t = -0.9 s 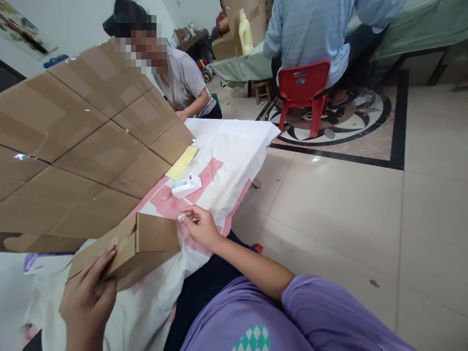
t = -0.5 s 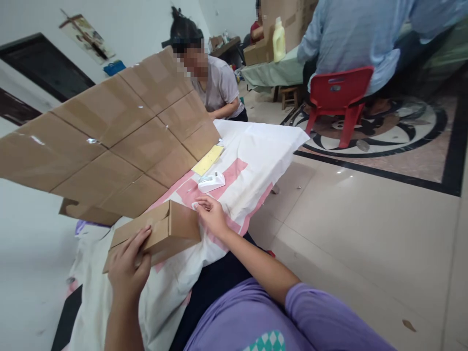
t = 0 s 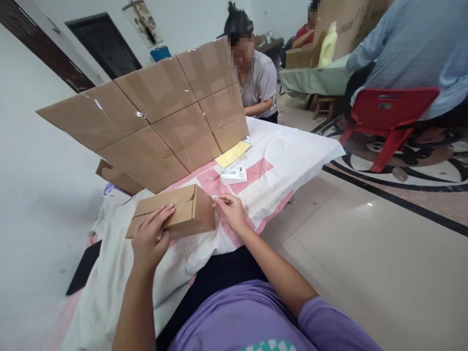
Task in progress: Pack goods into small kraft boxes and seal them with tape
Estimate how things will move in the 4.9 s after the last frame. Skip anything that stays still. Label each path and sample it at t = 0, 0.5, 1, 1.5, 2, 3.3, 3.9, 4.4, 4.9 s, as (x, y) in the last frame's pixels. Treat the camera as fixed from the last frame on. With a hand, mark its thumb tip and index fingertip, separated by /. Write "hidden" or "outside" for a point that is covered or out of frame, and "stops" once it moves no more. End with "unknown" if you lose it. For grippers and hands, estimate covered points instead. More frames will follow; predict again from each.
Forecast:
small kraft box: (175, 213) (171, 213) (170, 215) (168, 216) (168, 217) (169, 218) (167, 218) (167, 218) (167, 225)
small white wipe: (215, 199) (211, 200) (212, 203) (209, 206) (207, 207) (208, 206) (206, 207) hidden hidden
left hand: (166, 227)/(175, 209) (164, 227)/(175, 209) (164, 228)/(175, 209) (165, 228)/(175, 209) (165, 228)/(174, 209) (165, 228)/(174, 208) (165, 228)/(174, 207) (165, 231)/(176, 208) (167, 237)/(167, 218)
right hand: (214, 198)/(212, 200) (211, 203)/(210, 199) (211, 205)/(211, 201) (206, 205)/(209, 206) (204, 205)/(209, 207) (205, 205)/(211, 202) (206, 206)/(213, 204) (206, 206)/(212, 195) (200, 226)/(199, 211)

